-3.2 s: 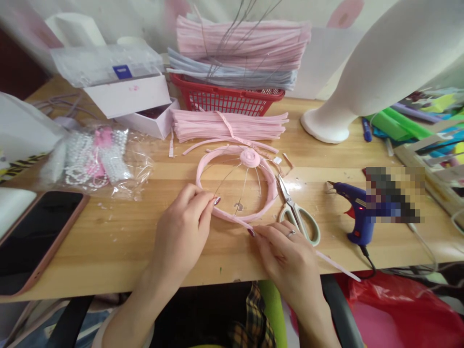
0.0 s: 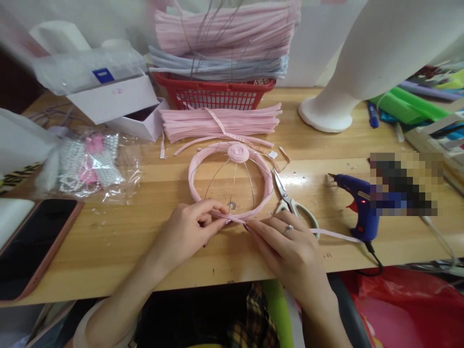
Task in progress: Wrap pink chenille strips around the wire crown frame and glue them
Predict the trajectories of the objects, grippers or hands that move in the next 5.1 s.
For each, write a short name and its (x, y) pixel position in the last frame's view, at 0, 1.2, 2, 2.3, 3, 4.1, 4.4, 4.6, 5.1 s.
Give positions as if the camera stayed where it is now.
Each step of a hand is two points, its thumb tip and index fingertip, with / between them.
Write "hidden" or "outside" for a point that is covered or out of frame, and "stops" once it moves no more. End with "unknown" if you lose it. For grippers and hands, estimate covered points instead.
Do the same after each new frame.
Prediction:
pink wrapped wire crown frame: (231, 183) (232, 182) (231, 181) (231, 183) (231, 181) (231, 182) (231, 182) (224, 183) (213, 181)
pink chenille strip: (279, 226) (280, 225) (281, 225) (282, 228) (279, 227) (280, 227) (277, 229) (270, 232) (257, 241)
left hand: (224, 219)/(226, 218) (227, 217)/(228, 217) (229, 214)/(227, 218) (226, 216)/(225, 220) (228, 217)/(226, 220) (227, 216)/(226, 218) (217, 215)/(222, 215) (196, 209)/(207, 209) (215, 226)/(224, 222)
right hand: (256, 225)/(242, 224) (254, 224)/(243, 223) (257, 221)/(242, 221) (259, 222)/(246, 220) (260, 222)/(245, 224) (259, 221)/(243, 224) (257, 222)/(245, 218) (257, 227)/(239, 209) (251, 242)/(216, 219)

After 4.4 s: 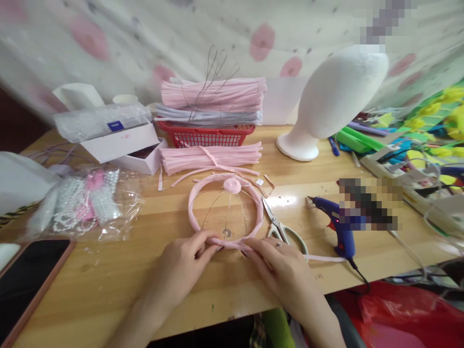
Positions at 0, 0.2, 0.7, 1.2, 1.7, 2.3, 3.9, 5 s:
pink wrapped wire crown frame: (225, 211) (219, 211) (210, 212) (210, 211) stops
pink chenille strip: (270, 253) (264, 257) (253, 267) (255, 268) (254, 249) (254, 242) (251, 247) (249, 250)
left hand: (214, 244)/(219, 244) (194, 239)/(203, 239) (214, 256)/(222, 251) (213, 242)/(215, 256) (130, 238)/(132, 254) (199, 245)/(196, 248) unknown
right hand: (251, 248)/(240, 244) (252, 253)/(235, 237) (248, 270)/(214, 248) (246, 269)/(215, 245) (249, 248)/(232, 248) (244, 243)/(233, 243) (241, 248)/(239, 246) (221, 248)/(214, 244)

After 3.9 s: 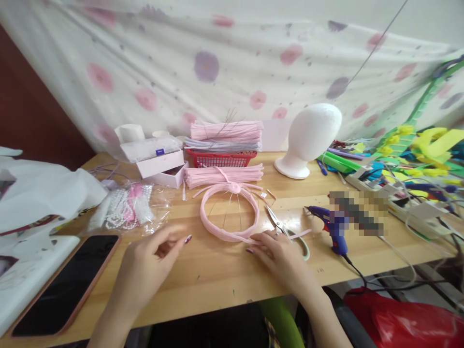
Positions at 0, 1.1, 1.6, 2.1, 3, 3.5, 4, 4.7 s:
pink chenille strip: (261, 243) (260, 242) (264, 243) (264, 240) (263, 239) (264, 238) (262, 235) (261, 231)
right hand: (253, 244)/(251, 243) (238, 240)/(232, 237) (245, 240)/(227, 236) (241, 238)/(227, 239) (242, 239)/(227, 239) (242, 237)/(228, 240) (242, 241)/(231, 235) (242, 235)/(231, 238)

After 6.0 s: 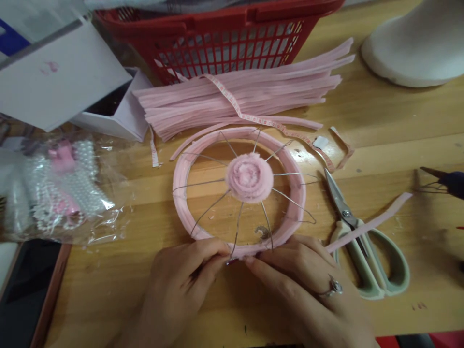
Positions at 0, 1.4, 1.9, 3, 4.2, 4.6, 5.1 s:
pink wrapped wire crown frame: (239, 192) (238, 190) (235, 196) (218, 201) stops
pink chenille strip: (315, 254) (313, 248) (313, 263) (289, 296) (299, 323) (298, 304) (282, 296)
blue hot glue gun: (451, 188) (451, 188) (451, 188) (451, 188) (451, 188) outside (346, 306)
left hand: (219, 247)/(226, 259) (221, 246)/(224, 258) (209, 246)/(218, 250) (220, 272)/(230, 263) (254, 311)/(270, 293) (249, 291)/(267, 283) (251, 289)/(265, 287)
right hand: (272, 276)/(243, 264) (270, 275)/(241, 261) (277, 265)/(254, 262) (279, 288)/(265, 284) unknown

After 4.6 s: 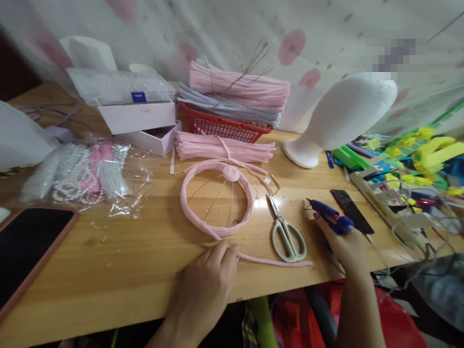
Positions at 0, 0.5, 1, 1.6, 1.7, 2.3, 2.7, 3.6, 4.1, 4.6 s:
pink chenille strip: (257, 260) (248, 260) (244, 259) (243, 259) (243, 258) (245, 257) (248, 257) (249, 258) (250, 259) (254, 261)
blue hot glue gun: (332, 219) (276, 271) (269, 265) (268, 265) (269, 265) (273, 260) (290, 257) (286, 254) (297, 254) (328, 223)
right hand: (316, 216)/(318, 222) (257, 275)/(265, 272) (251, 265)/(262, 271) (250, 264)/(260, 268) (250, 265)/(259, 267) (257, 260)/(263, 260) (274, 254)/(283, 262) (271, 251)/(282, 260) (286, 253)/(283, 259) (326, 220)/(324, 228)

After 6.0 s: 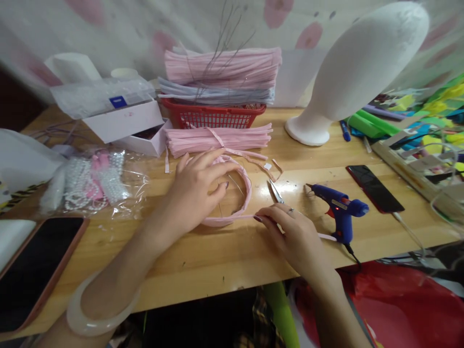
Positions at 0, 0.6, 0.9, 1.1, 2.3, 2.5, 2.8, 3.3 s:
pink wrapped wire crown frame: (216, 191) (215, 204) (218, 218) (222, 221) (223, 220) (223, 222) (221, 220) (217, 222)
pink chenille strip: (257, 218) (257, 225) (265, 256) (280, 257) (259, 244) stops
left hand: (221, 180)/(238, 167) (207, 183)/(239, 181) (215, 184)/(251, 182) (224, 177)/(262, 175) (218, 235)/(214, 241) (219, 236)/(215, 238) (211, 237)/(215, 240) (201, 239)/(214, 234)
right hand: (262, 215)/(257, 220) (259, 225)/(254, 214) (264, 256)/(255, 251) (278, 254)/(273, 260) (262, 238)/(256, 250) (260, 237)/(255, 249) (261, 240)/(253, 245) (260, 239)/(250, 240)

